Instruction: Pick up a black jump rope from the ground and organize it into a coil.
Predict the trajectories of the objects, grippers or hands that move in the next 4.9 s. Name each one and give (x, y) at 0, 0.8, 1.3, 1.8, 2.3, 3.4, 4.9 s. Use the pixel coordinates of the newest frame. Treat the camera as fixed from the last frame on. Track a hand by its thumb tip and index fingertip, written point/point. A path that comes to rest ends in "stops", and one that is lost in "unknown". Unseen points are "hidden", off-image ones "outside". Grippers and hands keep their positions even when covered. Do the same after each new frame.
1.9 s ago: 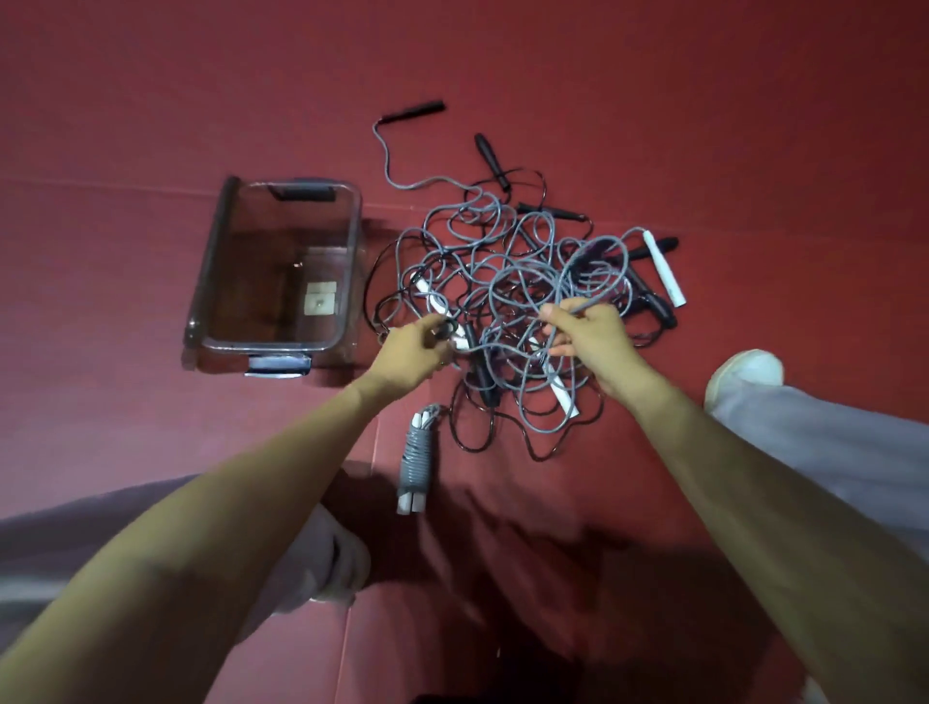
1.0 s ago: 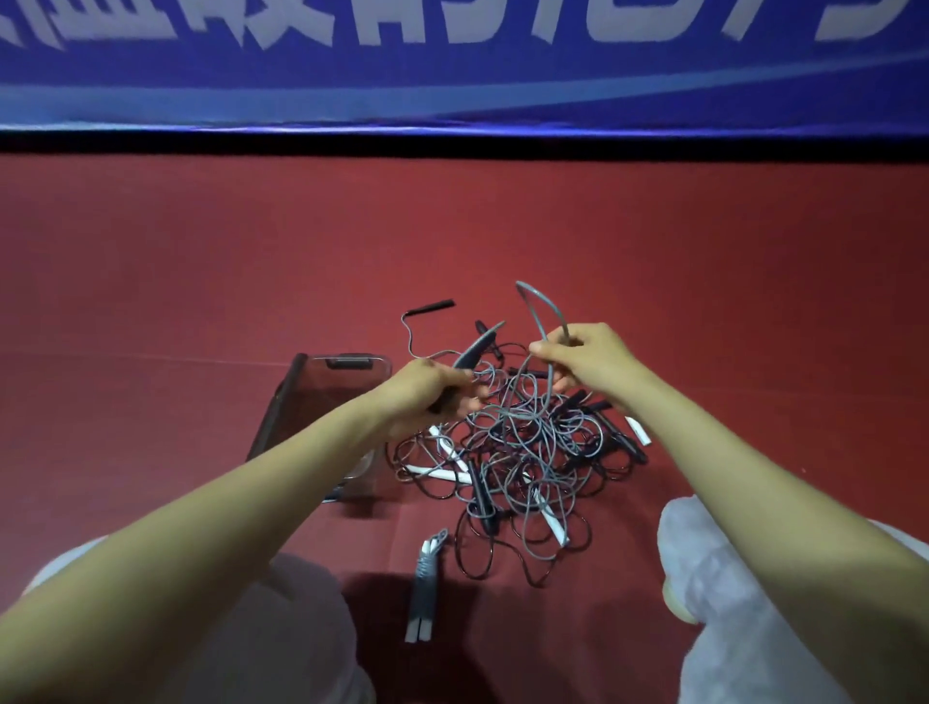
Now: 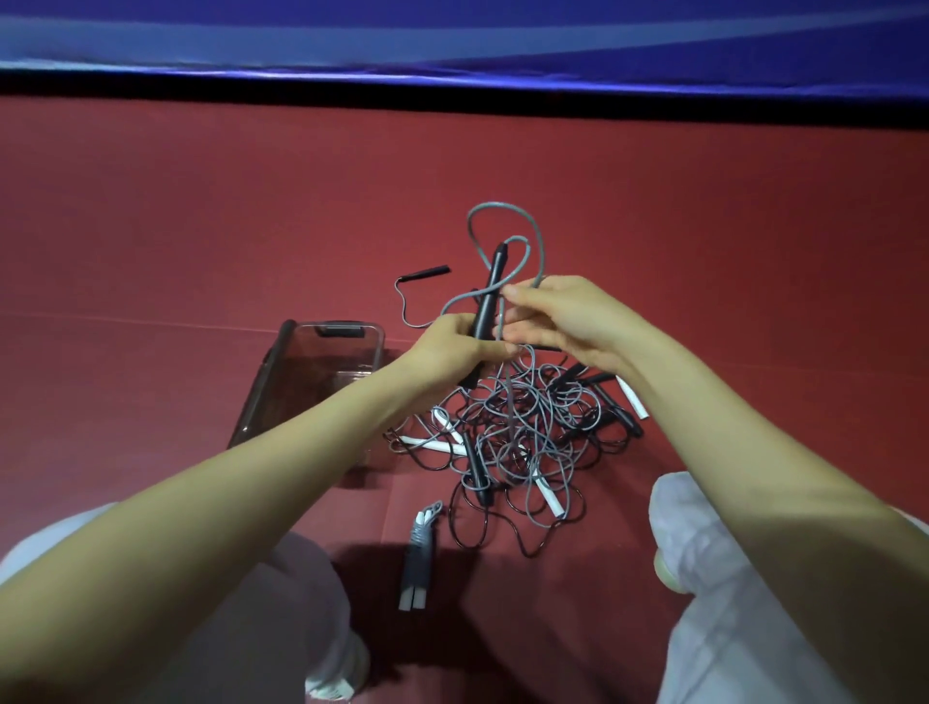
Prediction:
gray jump rope with black handles: (493, 305) (446, 354) (489, 335) (493, 321) (464, 351) (516, 342) (529, 340)
left hand: (518, 354)/(511, 346) (423, 368)/(406, 364) (502, 334)/(500, 329) (520, 346)/(514, 344) (463, 378)/(452, 362) (525, 372)/(518, 355) (548, 369)/(540, 357)
right hand: (504, 290)/(503, 301) (561, 345)/(547, 344) (523, 361)/(527, 355) (519, 325)/(528, 326) (547, 343)/(530, 345) (531, 359)/(530, 373) (556, 328)/(546, 333)

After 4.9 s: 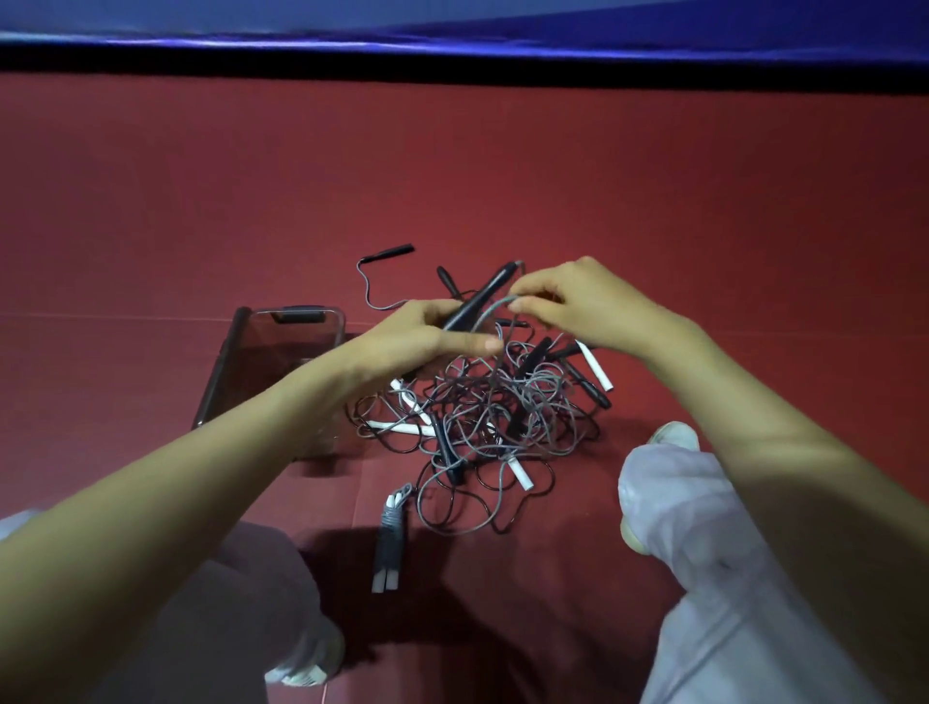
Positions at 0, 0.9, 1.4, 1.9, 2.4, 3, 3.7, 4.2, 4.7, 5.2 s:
gray jump rope with black handles: (479, 316) (484, 297) (448, 330) (460, 331) (478, 333) (470, 402) (461, 432) (462, 429) (465, 417) (492, 312)
left hand: (498, 345)/(492, 333) (507, 307)/(504, 323) (414, 354)/(407, 337) (448, 314)/(435, 326) (502, 351)/(491, 346) (453, 408)/(451, 388) (445, 451)/(439, 445) (440, 443)/(437, 438) (441, 445)/(434, 435) (456, 313)/(450, 334)
right hand: (506, 302)/(498, 308) (506, 294)/(505, 310) (540, 306)/(543, 325) (536, 388)/(558, 388) (503, 338)/(506, 355) (523, 417)/(529, 425) (531, 405)/(518, 402) (523, 410)/(509, 409) (534, 403)/(533, 386) (540, 299)/(549, 310)

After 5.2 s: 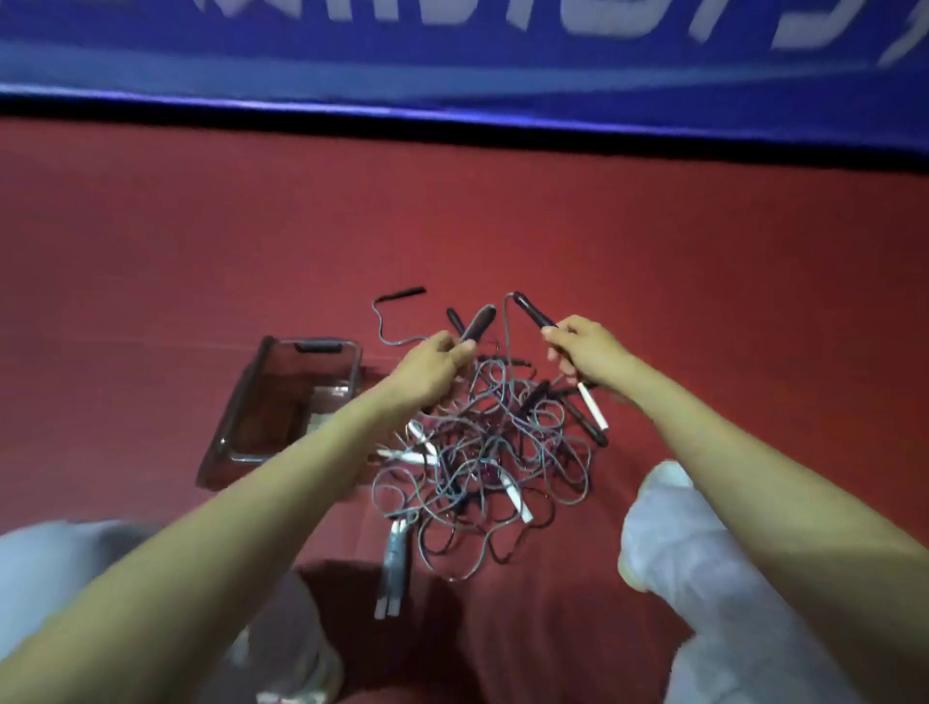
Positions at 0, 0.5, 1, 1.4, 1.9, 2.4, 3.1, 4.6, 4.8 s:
gray jump rope with black handles: (501, 341) (506, 70) (477, 285) (478, 273) (476, 268) (473, 266) (462, 274) (477, 282) (478, 281)
left hand: (469, 340)/(464, 358) (459, 27)/(479, 26) (466, 273)/(473, 273) (459, 231)/(435, 222) (444, 210)/(445, 208) (436, 221)/(429, 237) (436, 223)/(419, 246) (407, 211)/(418, 209) (410, 211)/(420, 212)
right hand: (543, 332)/(550, 342) (553, 54)/(550, 57) (469, 282)/(469, 276) (472, 270)/(463, 262) (486, 272)/(464, 237) (467, 295)/(475, 232) (453, 291)/(450, 283) (480, 249)/(435, 289) (471, 257)/(448, 284)

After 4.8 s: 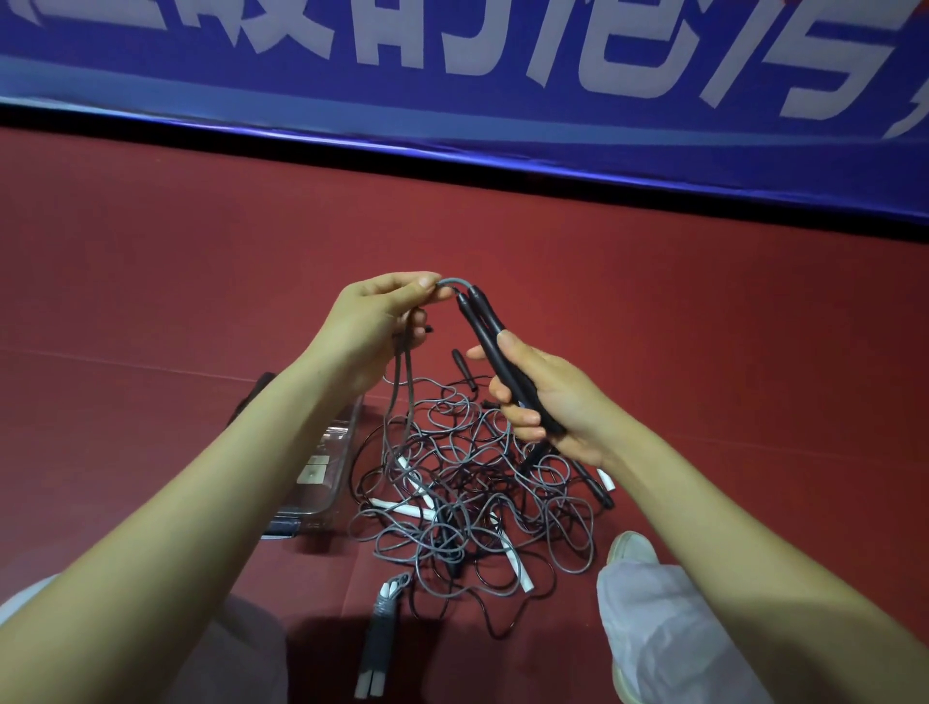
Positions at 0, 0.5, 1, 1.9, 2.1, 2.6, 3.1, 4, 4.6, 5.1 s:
gray jump rope with black handles: (501, 359) (544, 298) (545, 291) (502, 333) (497, 338) (501, 339) (499, 330) (478, 342) (535, 275) (471, 336)
left hand: (434, 281)/(443, 282) (519, 349)/(532, 362) (527, 383)/(510, 381) (450, 294)/(417, 275) (439, 286)/(406, 268) (485, 320)/(487, 320) (474, 316)/(476, 307) (469, 306)/(474, 310) (522, 344)/(531, 403) (465, 395)/(463, 390)
right hand: (496, 336)/(468, 358) (541, 282)/(531, 307) (506, 293)/(518, 293) (472, 370)/(500, 355) (471, 371)/(494, 357) (467, 367)/(473, 344) (459, 377)/(469, 350) (467, 386)/(475, 344) (523, 308)/(521, 299) (477, 390)/(460, 328)

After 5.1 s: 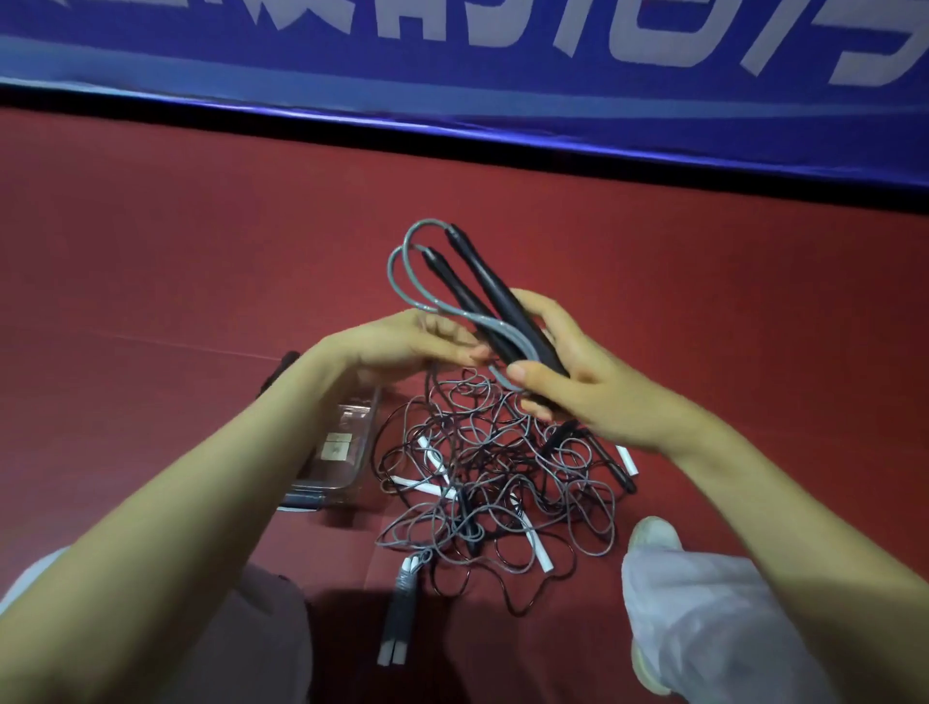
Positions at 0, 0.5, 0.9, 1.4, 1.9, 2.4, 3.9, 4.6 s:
gray jump rope with black handles: (496, 312) (467, 443) (519, 339) (524, 288) (526, 291) (523, 297) (514, 290) (543, 277)
left hand: (490, 372)/(487, 368) (452, 426)/(472, 424) (531, 345)/(519, 338) (545, 327)/(548, 366) (524, 341)/(514, 345) (491, 370)/(496, 390) (512, 336)/(506, 337) (522, 328)/(515, 332)
right hand: (503, 367)/(485, 303) (503, 478)/(481, 446) (550, 368)/(544, 342) (533, 329)/(536, 299) (521, 307)/(528, 327) (552, 298)/(544, 325) (512, 330)/(516, 313) (562, 276)/(539, 301)

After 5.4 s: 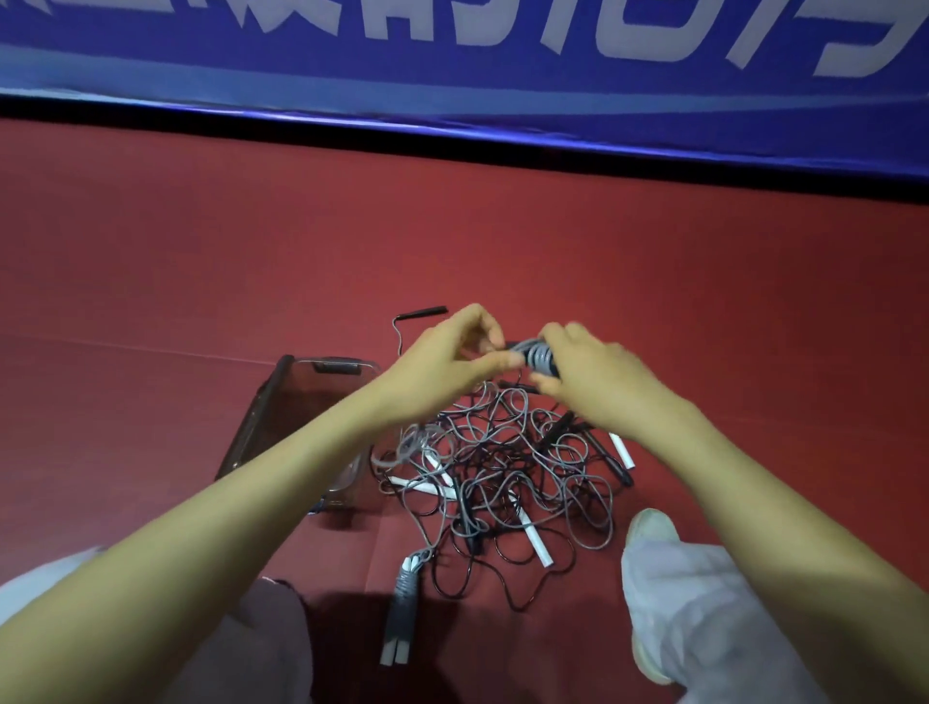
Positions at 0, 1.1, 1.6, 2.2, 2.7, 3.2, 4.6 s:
gray jump rope with black handles: (533, 356) (511, 297) (539, 285) (494, 413) (532, 314) (529, 297) (524, 335)
left hand: (520, 357)/(501, 354) (502, 338)/(497, 317) (522, 335)/(527, 332) (472, 386)/(476, 380) (514, 343)/(522, 359) (508, 326)/(504, 318) (476, 336)/(483, 339)
right hand: (526, 376)/(543, 346) (495, 346)/(504, 299) (558, 277)/(530, 307) (495, 394)/(495, 415) (527, 332)/(542, 274) (515, 323)/(530, 281) (539, 300)/(475, 343)

